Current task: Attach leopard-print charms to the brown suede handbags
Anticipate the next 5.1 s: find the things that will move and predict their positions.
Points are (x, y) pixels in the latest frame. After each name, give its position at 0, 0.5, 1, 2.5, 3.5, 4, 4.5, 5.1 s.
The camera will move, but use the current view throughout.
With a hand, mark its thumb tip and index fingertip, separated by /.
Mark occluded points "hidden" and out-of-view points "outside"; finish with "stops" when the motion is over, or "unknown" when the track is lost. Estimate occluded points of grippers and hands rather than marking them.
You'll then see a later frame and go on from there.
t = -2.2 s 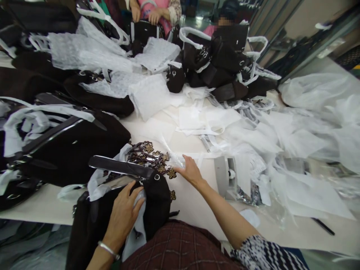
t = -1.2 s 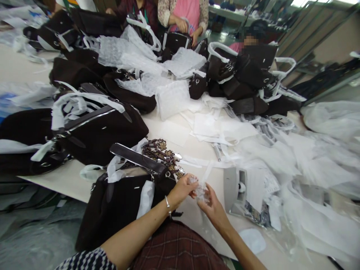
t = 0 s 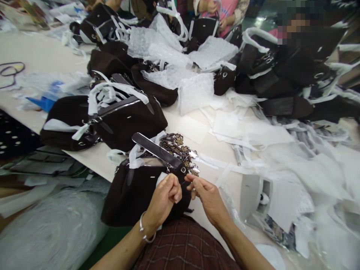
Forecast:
left hand: (173, 175)/(176, 186) (168, 189)/(168, 185) (170, 178)/(165, 178) (162, 188)/(161, 187) (158, 184)/(159, 188) (157, 184)/(158, 187) (159, 186)/(159, 186) (159, 190)/(165, 189)
right hand: (193, 180)/(187, 177) (188, 171)/(189, 168) (176, 169)/(174, 170) (164, 180)/(162, 183) (165, 183)/(165, 187) (163, 182)/(162, 187) (165, 183)/(163, 188) (166, 184)/(166, 190)

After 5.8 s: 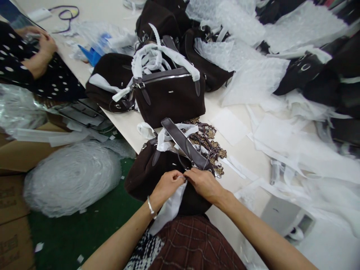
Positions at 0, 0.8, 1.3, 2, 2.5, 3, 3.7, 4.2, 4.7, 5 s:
right hand: (190, 178)/(185, 178) (191, 180)/(189, 182) (189, 179)/(184, 175) (192, 176)/(190, 178) (188, 180)/(183, 183) (183, 178)/(177, 173) (179, 175)/(175, 175) (183, 170)/(182, 170) (191, 178)/(191, 179) (190, 182)/(189, 185)

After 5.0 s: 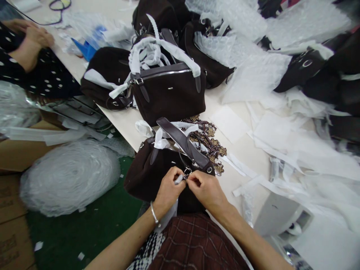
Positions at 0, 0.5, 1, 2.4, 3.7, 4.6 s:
left hand: (183, 181)/(184, 178) (183, 181)/(184, 178) (184, 179)/(185, 178) (180, 178)/(181, 180) (180, 185)/(180, 187) (181, 190)/(181, 186)
right hand: (191, 181)/(189, 183) (191, 179)/(189, 182) (191, 178)/(190, 182) (184, 180)/(187, 179) (184, 185)/(178, 182) (185, 185)/(182, 185)

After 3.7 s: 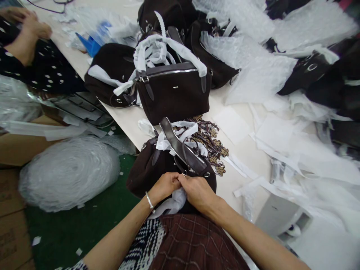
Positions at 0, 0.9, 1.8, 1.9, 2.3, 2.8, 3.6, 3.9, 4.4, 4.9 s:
left hand: (183, 184)/(183, 186) (184, 189)/(184, 185) (182, 186)/(181, 187) (182, 186)/(182, 187) (186, 190)/(181, 190) (185, 179)/(182, 181) (181, 171)/(181, 174) (178, 155)/(177, 158) (190, 170)/(191, 168) (186, 167)/(185, 170)
right hand: (187, 184)/(180, 181) (188, 184)/(184, 185) (189, 185)/(185, 186) (190, 184)/(184, 182) (186, 194)/(181, 192) (194, 180)/(188, 175) (191, 174)/(185, 167) (192, 167)/(188, 159) (199, 170)/(195, 167) (194, 173)/(191, 170)

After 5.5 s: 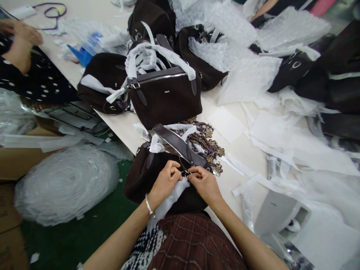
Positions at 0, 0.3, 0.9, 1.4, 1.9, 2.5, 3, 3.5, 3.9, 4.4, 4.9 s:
left hand: (180, 172)/(182, 168) (181, 174)/(183, 177) (185, 171)/(186, 175) (185, 171)/(185, 174) (187, 170)/(187, 173) (185, 167)/(184, 159) (186, 165)/(184, 155) (185, 164)/(189, 159) (192, 164)/(194, 168) (194, 162)/(194, 167) (191, 161)/(191, 165)
right hand: (190, 175)/(188, 173) (192, 175)/(187, 171) (194, 171)/(189, 170) (194, 171)/(189, 170) (192, 169)/(189, 171) (194, 168)/(191, 169) (194, 165)/(193, 167) (193, 162)/(190, 163) (199, 174)/(196, 174) (213, 169)/(212, 171) (198, 163)/(196, 161)

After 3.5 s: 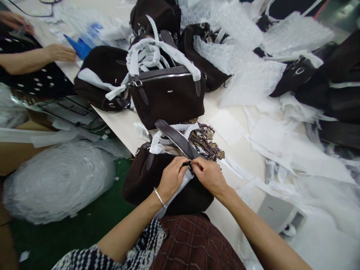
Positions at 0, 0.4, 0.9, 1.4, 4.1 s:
left hand: (186, 167)/(190, 162) (194, 168)/(195, 172) (196, 166)/(195, 171) (193, 165)/(193, 169) (134, 132)/(138, 131)
right hand: (194, 165)/(191, 166) (200, 178)/(197, 178) (215, 174)/(213, 175) (200, 167)/(197, 164) unknown

